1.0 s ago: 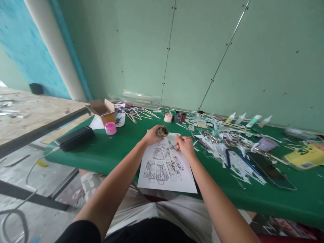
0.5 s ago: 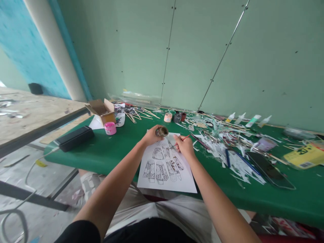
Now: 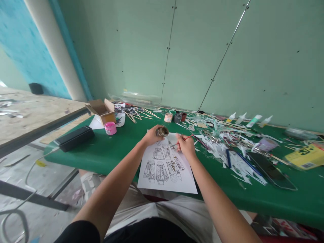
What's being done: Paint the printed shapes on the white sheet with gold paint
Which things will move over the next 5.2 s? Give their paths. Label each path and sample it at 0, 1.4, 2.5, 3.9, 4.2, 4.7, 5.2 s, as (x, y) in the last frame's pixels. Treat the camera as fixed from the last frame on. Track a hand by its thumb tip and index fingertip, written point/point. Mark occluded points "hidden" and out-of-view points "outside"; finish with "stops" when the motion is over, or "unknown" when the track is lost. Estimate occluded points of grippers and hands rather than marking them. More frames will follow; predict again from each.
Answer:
right hand: (175, 133)/(178, 143) (172, 136)/(176, 145) (172, 136)/(177, 146) (171, 135)/(175, 145) (172, 135)/(175, 145) (172, 135)/(175, 145) (192, 129)/(183, 138)

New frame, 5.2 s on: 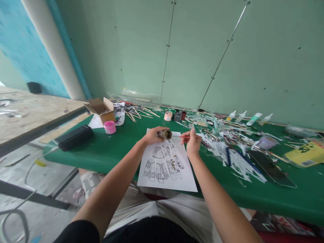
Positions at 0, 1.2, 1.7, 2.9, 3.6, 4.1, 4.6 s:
thin red paintbrush: (182, 136) (181, 135) (180, 135) (179, 142) stops
right hand: (191, 127)/(183, 137) (187, 126)/(182, 134) (184, 127)/(181, 135) (173, 135)/(176, 144) stops

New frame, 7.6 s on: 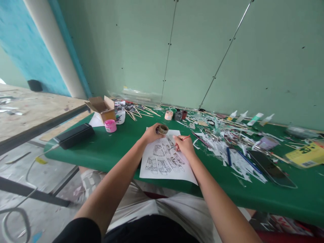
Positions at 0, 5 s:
right hand: (173, 136)/(176, 144) (179, 132)/(180, 141)

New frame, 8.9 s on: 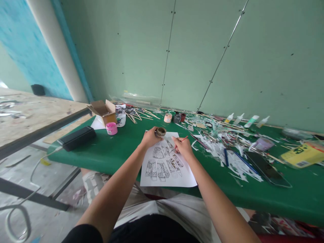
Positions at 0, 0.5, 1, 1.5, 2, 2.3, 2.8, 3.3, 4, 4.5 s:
left hand: (162, 139)/(160, 130) (162, 139)/(160, 130) (162, 139)/(160, 130) (162, 139)/(160, 130) (160, 140)/(165, 129) (161, 140)/(167, 130) (161, 141)/(168, 131) (161, 141)/(164, 129) stops
right hand: (171, 136)/(176, 146) (170, 137)/(175, 147) (171, 137)/(175, 147) (170, 137)/(175, 147) (186, 130)/(178, 138) (178, 132)/(178, 139) (173, 135)/(173, 139) (187, 129)/(185, 138) (174, 133)/(176, 145) (172, 136)/(176, 146)

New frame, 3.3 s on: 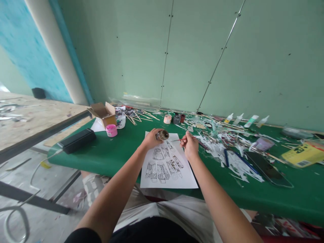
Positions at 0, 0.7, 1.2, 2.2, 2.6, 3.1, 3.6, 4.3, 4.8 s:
right hand: (187, 130)/(185, 139) (174, 135)/(176, 146) (172, 137)/(176, 147) (172, 138)/(176, 147) (173, 137)/(176, 146) (173, 137)/(176, 146) (176, 133)/(176, 145) (171, 139)/(175, 148) (171, 139)/(176, 148)

